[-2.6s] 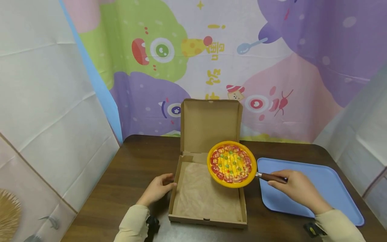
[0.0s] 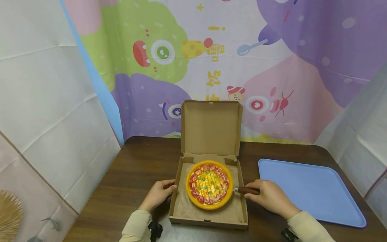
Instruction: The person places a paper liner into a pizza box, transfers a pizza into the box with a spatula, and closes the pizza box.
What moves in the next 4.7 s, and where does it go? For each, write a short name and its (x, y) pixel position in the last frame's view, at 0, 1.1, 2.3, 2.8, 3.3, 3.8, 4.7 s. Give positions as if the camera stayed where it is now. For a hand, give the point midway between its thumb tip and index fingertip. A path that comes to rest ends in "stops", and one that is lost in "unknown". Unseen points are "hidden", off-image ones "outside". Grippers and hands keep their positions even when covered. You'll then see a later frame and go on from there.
metal spatula with wooden handle: (239, 190) (235, 193) (234, 193) (234, 192) (234, 190) (234, 188) (234, 184)

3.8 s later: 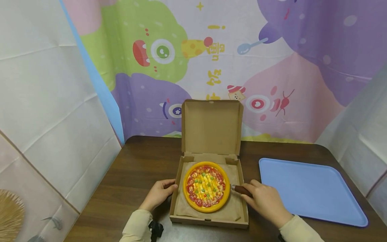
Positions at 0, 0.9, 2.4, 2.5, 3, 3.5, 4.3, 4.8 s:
metal spatula with wooden handle: (235, 188) (235, 183) (234, 177) (234, 177) (235, 176) (237, 175) (241, 171) (255, 168)
right hand: (238, 189) (237, 184) (238, 179) (238, 179) (238, 178) (240, 176) (244, 173) (258, 172)

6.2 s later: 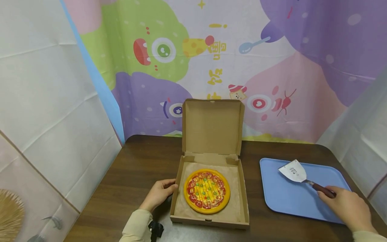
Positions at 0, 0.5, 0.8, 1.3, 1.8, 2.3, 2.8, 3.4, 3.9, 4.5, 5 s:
metal spatula with wooden handle: (311, 183) (316, 189) (318, 191) (320, 191) stops
left hand: (177, 180) (177, 180) (177, 181) (177, 180) (177, 180) (177, 180) (175, 174) (171, 143) (178, 139) (182, 138) (183, 137)
right hand: (313, 188) (319, 195) (321, 195) (323, 196) (324, 196) (321, 183) (305, 159) (271, 136) unknown

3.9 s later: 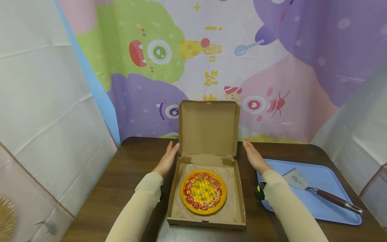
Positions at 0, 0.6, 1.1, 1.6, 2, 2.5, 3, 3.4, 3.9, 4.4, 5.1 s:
cardboard pizza box: (207, 167) (207, 167) (207, 167) (207, 168) (208, 168) (207, 170) (207, 172) (207, 175) (207, 178) (207, 182) (207, 186)
left hand: (174, 141) (179, 140) (179, 138) (179, 140) (178, 141) (178, 144) (176, 144) (174, 145) (171, 146) (170, 150) (172, 157)

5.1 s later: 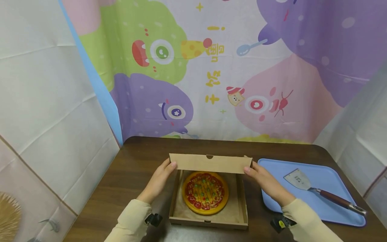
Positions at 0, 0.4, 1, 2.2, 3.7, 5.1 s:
left hand: (174, 157) (176, 162) (175, 168) (177, 184) unknown
right hand: (239, 160) (239, 165) (238, 174) (235, 189) (233, 195) (233, 197)

